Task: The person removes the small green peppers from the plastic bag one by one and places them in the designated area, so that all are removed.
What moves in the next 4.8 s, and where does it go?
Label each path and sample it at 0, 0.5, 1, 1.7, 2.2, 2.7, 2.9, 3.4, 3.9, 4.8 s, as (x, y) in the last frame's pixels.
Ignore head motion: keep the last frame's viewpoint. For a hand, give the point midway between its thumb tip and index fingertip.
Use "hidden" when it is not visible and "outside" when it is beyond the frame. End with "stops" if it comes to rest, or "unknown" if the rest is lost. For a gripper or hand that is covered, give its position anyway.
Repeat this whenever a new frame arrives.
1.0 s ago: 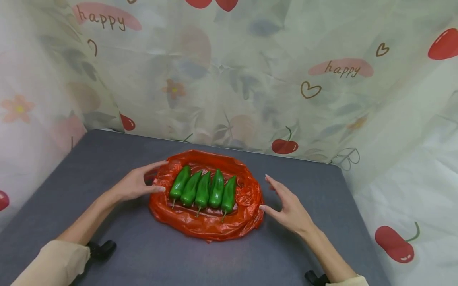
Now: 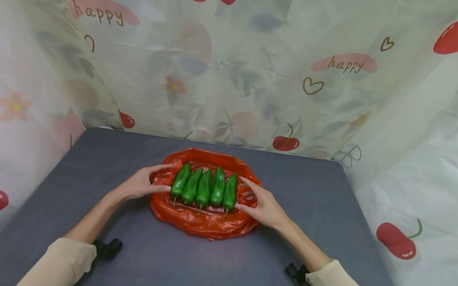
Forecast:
small green pepper: (230, 192) (230, 192) (230, 192) (232, 189) (234, 186) (240, 184) (245, 184) (262, 183) (276, 180) (278, 175)
right hand: (238, 190) (231, 193) (228, 194) (230, 192) (234, 190) (240, 188) (245, 189) (262, 188) (275, 185) (275, 179)

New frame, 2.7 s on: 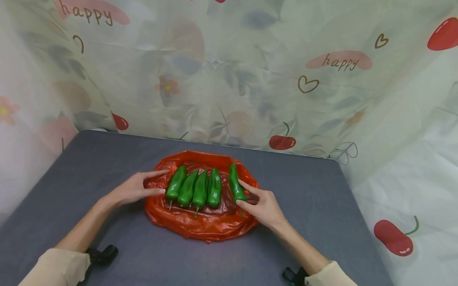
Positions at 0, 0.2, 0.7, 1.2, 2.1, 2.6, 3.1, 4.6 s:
small green pepper: (236, 185) (241, 185) (258, 184) (272, 180) (274, 175) (272, 174) stops
right hand: (237, 189) (242, 189) (258, 188) (271, 185) (272, 178) (270, 176) (269, 176) (251, 177)

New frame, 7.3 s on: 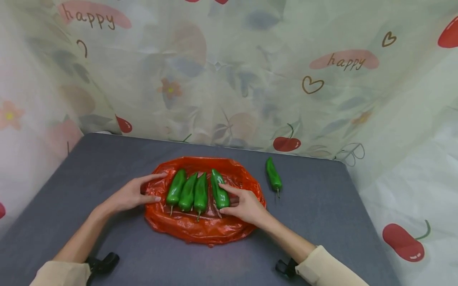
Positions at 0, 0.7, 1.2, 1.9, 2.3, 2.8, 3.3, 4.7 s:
small green pepper: (220, 191) (231, 185) (248, 180) (275, 176) (285, 173) (290, 172) (290, 174) (287, 175)
right hand: (220, 195) (233, 190) (249, 185) (274, 181) (284, 176) (287, 174) (288, 176) (292, 173)

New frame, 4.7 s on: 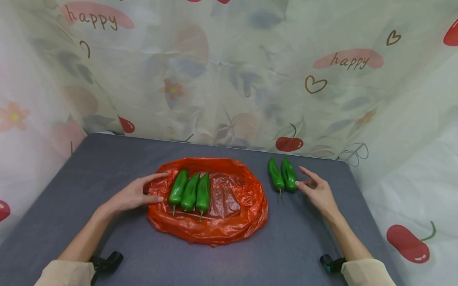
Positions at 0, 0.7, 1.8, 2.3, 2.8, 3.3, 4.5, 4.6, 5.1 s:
right hand: (295, 173) (276, 175) (242, 181) (227, 188) (214, 191) (205, 192) (204, 190) (205, 189) (209, 188)

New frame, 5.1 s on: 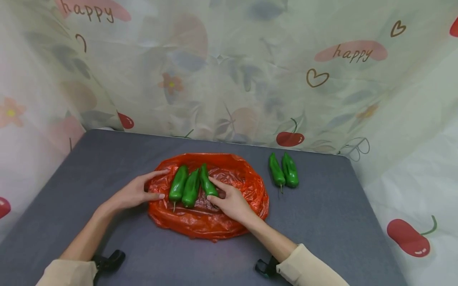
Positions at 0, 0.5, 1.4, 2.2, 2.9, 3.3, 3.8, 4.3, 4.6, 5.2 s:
small green pepper: (208, 184) (216, 181) (244, 173) (281, 168) (301, 164) (306, 166) (306, 171) stops
right hand: (209, 184) (219, 183) (245, 177) (280, 172) (298, 167) (303, 167) (304, 172) (302, 172) (304, 170) (296, 167)

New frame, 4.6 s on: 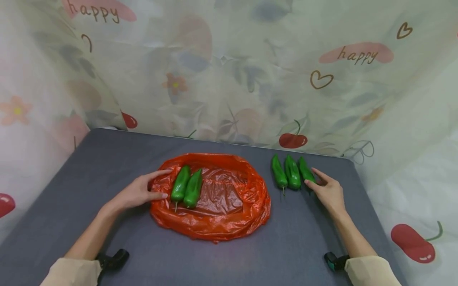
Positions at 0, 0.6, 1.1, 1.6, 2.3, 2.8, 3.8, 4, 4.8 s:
right hand: (306, 172) (299, 169) (277, 171) (250, 179) (224, 188) (212, 188) (192, 190) (191, 190) (196, 188)

